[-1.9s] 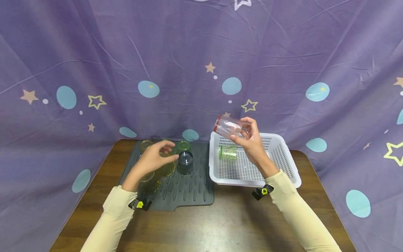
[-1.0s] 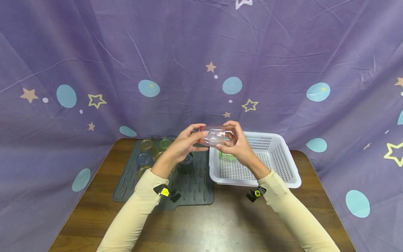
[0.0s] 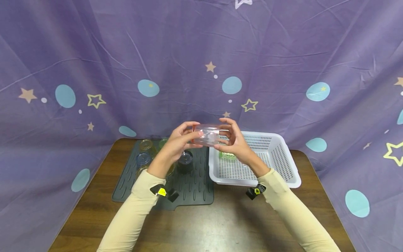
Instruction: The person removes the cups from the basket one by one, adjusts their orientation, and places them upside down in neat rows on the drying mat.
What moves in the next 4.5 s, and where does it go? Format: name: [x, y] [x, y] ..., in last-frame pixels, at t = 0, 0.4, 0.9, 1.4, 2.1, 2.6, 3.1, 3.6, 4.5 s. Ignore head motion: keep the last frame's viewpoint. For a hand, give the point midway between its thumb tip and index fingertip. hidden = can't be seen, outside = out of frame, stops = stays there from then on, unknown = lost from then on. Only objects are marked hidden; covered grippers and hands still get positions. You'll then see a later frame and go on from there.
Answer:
pink translucent glass: [207, 135] [201, 135] [193, 136] [185, 145] [178, 167] [174, 175] [173, 178] stops
left hand: [196, 129] [190, 129] [183, 129] [178, 140] [175, 166] [171, 174] [169, 177] stops
right hand: [213, 132] [218, 127] [226, 122] [234, 120] [231, 130] [226, 141] [225, 147] [226, 152] [225, 151]

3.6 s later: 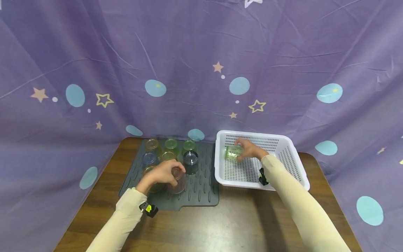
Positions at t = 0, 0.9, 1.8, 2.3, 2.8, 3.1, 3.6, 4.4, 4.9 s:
green translucent glass: [234, 153] [232, 152] [240, 126] [236, 125] [233, 128] [232, 128] [226, 130] [220, 134] [218, 135]
left hand: [174, 179] [174, 179] [176, 181] [175, 182] [180, 173] [185, 158] [198, 132] [210, 126] [209, 128]
right hand: [232, 153] [231, 152] [237, 127] [234, 126] [232, 129] [230, 129] [225, 131] [217, 134] [216, 135]

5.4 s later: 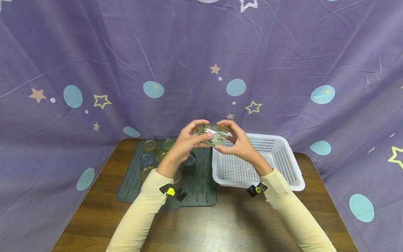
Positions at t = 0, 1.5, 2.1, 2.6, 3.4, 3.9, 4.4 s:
green translucent glass: [215, 135] [197, 157] [198, 167] [197, 171] [196, 176] stops
left hand: [205, 129] [197, 156] [197, 167] [196, 171] [195, 175] stops
right hand: [213, 136] [283, 136] [287, 152] [290, 160] [289, 168] stops

